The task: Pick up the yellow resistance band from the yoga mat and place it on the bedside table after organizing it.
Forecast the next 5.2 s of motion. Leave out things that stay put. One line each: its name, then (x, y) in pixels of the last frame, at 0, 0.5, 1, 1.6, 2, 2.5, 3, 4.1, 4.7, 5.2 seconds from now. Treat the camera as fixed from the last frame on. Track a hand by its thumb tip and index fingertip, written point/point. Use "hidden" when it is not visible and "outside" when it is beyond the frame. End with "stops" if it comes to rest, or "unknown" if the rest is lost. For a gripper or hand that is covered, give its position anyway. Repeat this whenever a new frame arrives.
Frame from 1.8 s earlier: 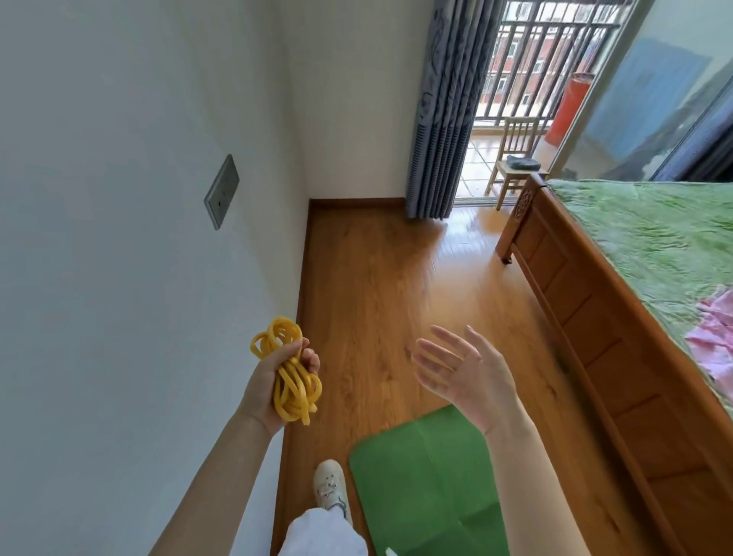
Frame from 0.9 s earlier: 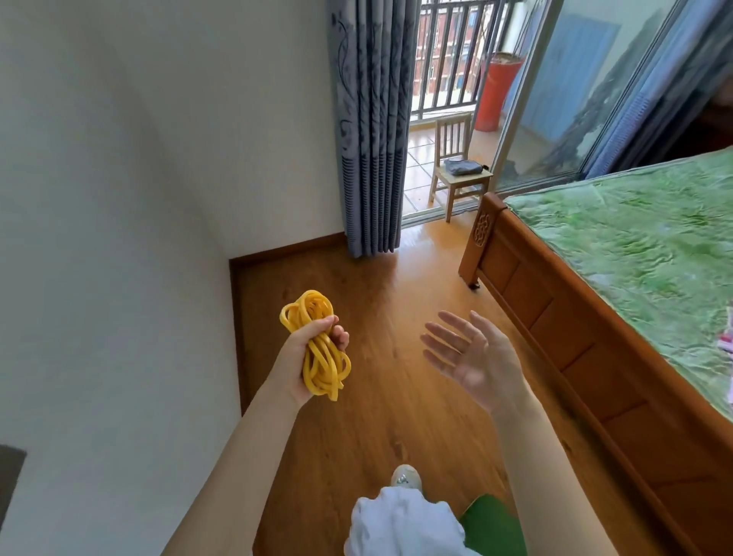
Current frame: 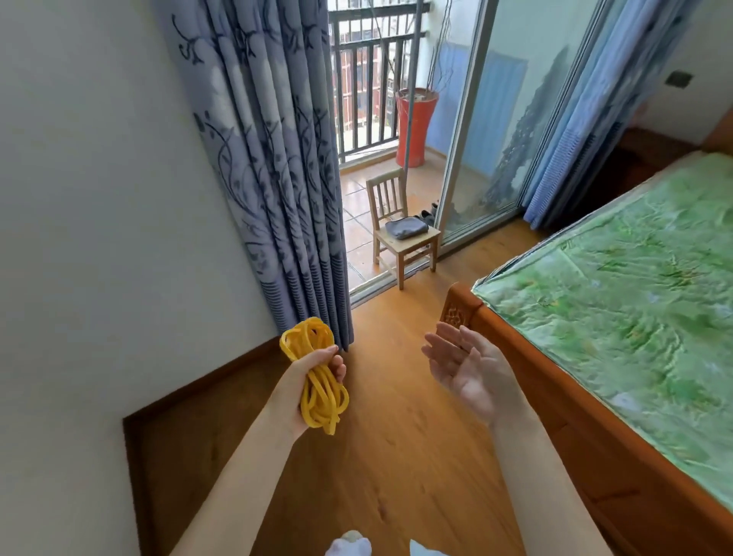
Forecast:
yellow resistance band: (317, 376) (366, 245) (409, 168) (433, 111) (461, 105) (523, 83) (568, 77) (659, 68) (692, 64) (682, 63)
left hand: (337, 348)/(341, 350) (384, 238)/(385, 243) (423, 164)/(424, 170) (442, 117)/(443, 119) (472, 113)/(470, 116) (534, 92)/(533, 98) (576, 86)/(576, 90) (665, 76)/(665, 81) (697, 72)/(698, 74) (687, 70)/(688, 73)
right hand: (457, 328)/(435, 329) (470, 238)/(457, 235) (487, 165)/(478, 162) (497, 126)/(492, 122) (517, 127)/(513, 125) (581, 102)/(578, 99) (616, 100)/(612, 100) (701, 76)/(695, 78) (729, 73)/(724, 74) (723, 64)/(718, 65)

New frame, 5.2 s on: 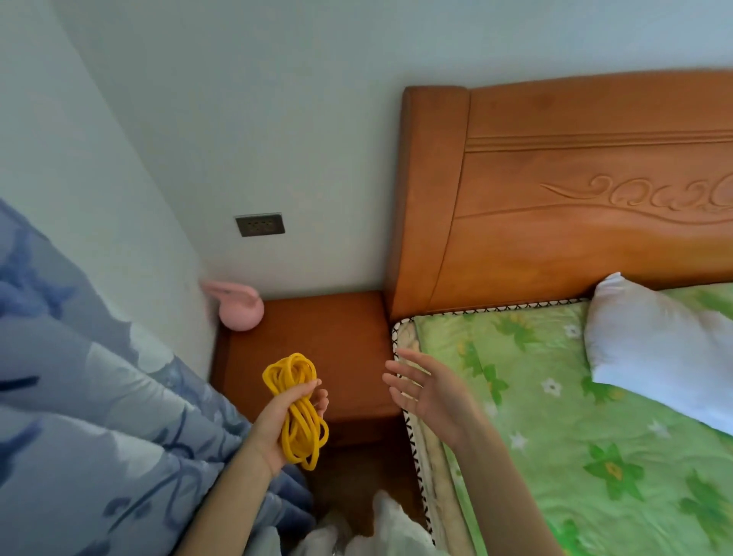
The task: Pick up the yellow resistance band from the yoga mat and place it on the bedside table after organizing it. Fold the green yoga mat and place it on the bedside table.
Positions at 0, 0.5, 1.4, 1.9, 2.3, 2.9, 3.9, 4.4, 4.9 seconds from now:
yellow resistance band: (298, 410) (250, 368) (233, 349) (233, 352) (234, 361) (227, 363) (235, 320) hidden hidden
left hand: (319, 383)/(326, 383) (268, 345)/(274, 345) (244, 341)/(241, 344) (245, 359)/(228, 360) (252, 366)/(219, 364) (239, 367)/(200, 368) (272, 266)/(285, 259) (421, 307)/(436, 303) outside
right hand: (406, 354)/(391, 351) (345, 314)/(330, 314) (291, 273)/(281, 278) (288, 309)/(278, 311) (281, 330)/(271, 330) (284, 338)/(273, 340) (390, 291)/(376, 287) (564, 422)/(551, 402) outside

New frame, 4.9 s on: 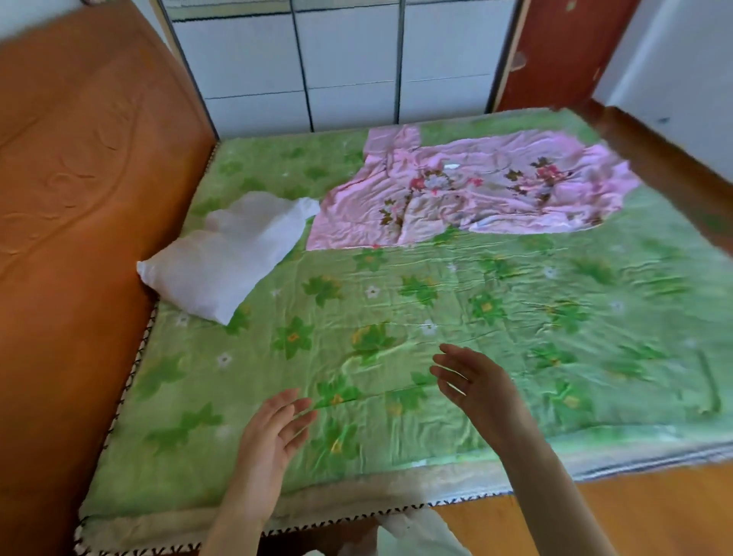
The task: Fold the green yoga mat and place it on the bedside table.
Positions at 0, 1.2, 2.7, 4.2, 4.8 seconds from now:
left hand: (293, 406)/(302, 393) (715, 463)/outside outside outside outside
right hand: (458, 357)/(438, 349) outside outside outside outside

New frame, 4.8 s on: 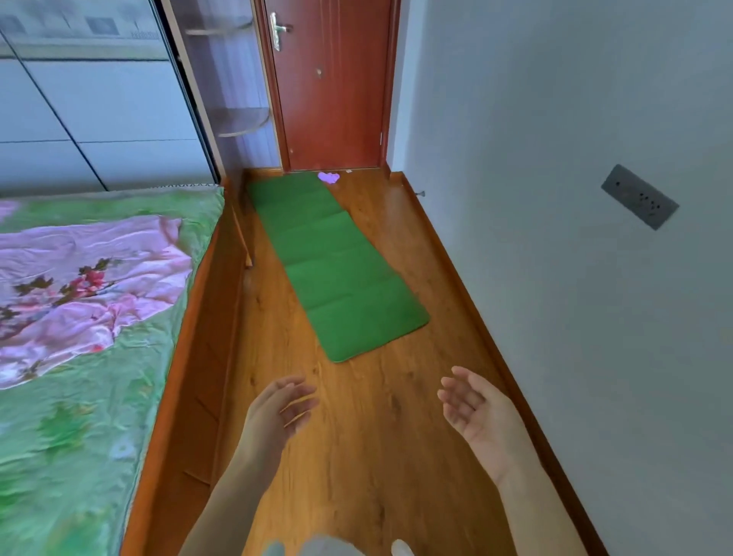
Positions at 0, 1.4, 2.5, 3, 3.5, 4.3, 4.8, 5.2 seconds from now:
green yoga mat with blue underside: (330, 264) (330, 264) (330, 264) (330, 264) (330, 264) (330, 264) (321, 246) (319, 226)
left hand: (293, 385)/(306, 379) (209, 181)/(215, 176) (244, 156)/(250, 155) (274, 206)/(279, 207) (285, 255)/(288, 258) (293, 277)/(291, 281) (289, 268)/(290, 274) (298, 247)/(299, 255)
right hand: (464, 376)/(449, 371) (294, 173)/(290, 172) (294, 161)/(292, 158) (308, 206)/(305, 203) (308, 269)/(307, 272) (311, 305)/(303, 313) (309, 300)/(303, 308) (325, 280)/(323, 278)

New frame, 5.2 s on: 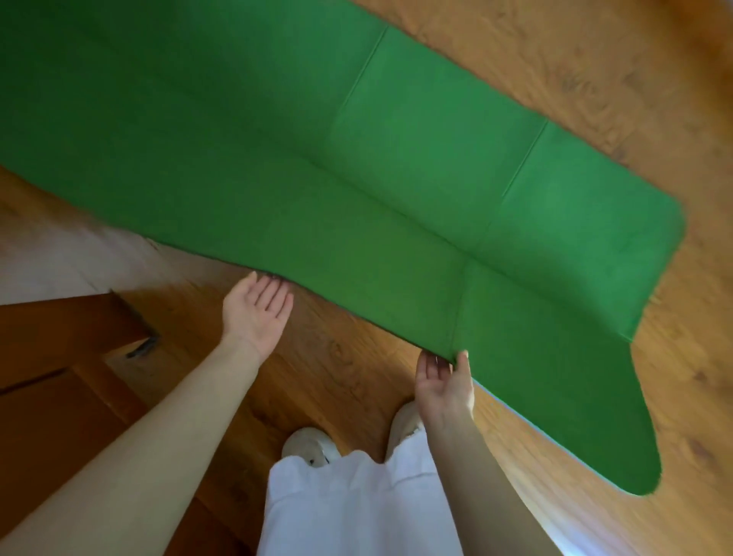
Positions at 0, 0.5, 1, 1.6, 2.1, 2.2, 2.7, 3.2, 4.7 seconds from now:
green yoga mat with blue underside: (321, 183) (314, 146) (324, 98) (339, 146) (335, 139) (330, 124) (309, 93) (307, 93) (416, 124)
left hand: (261, 275)/(274, 277) (292, 195)/(286, 211) (367, 75)/(364, 73) (416, 49)/(419, 53) (415, 99)/(421, 87) (400, 108)/(409, 90) (330, 180)/(332, 140) (336, 163)/(334, 127) (488, 208)/(525, 187)
right hand: (454, 347)/(444, 343) (509, 273)/(516, 268) (557, 211)/(564, 208) (562, 150)/(548, 158) (511, 149)/(531, 128) (495, 156)/(511, 129) (369, 166)/(357, 151) (365, 177)/(370, 162) (594, 249)/(620, 260)

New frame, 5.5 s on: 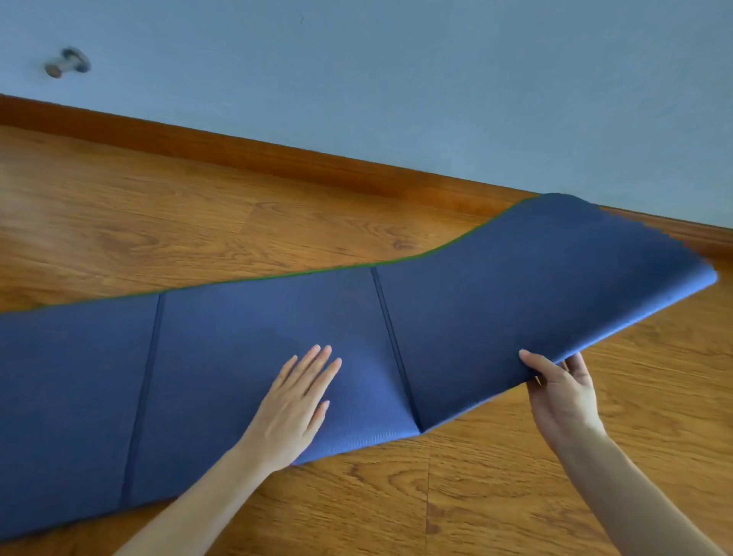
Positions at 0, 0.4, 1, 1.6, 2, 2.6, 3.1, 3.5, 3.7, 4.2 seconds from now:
green yoga mat with blue underside: (263, 367) (167, 386) (98, 401) (111, 399) (143, 395) (160, 392) (125, 399) (122, 403) (128, 401) (121, 401)
left hand: (323, 392)/(334, 357) (247, 327)/(240, 279) (177, 356)/(138, 304) (167, 411)/(161, 366) (229, 396)/(224, 368) (227, 399)/(227, 372) (219, 400)/(224, 371) (245, 472)/(257, 420) (247, 489)/(258, 417) (258, 476)/(236, 399)
right hand: (521, 351)/(543, 328) (418, 351)/(423, 324) (321, 438)/(289, 396) (341, 371)/(353, 326) (331, 387)/(336, 343) (337, 393)/(337, 353) (332, 385)/(341, 351) (349, 374)/(351, 335) (370, 375)/(382, 336) (374, 349)/(380, 363)

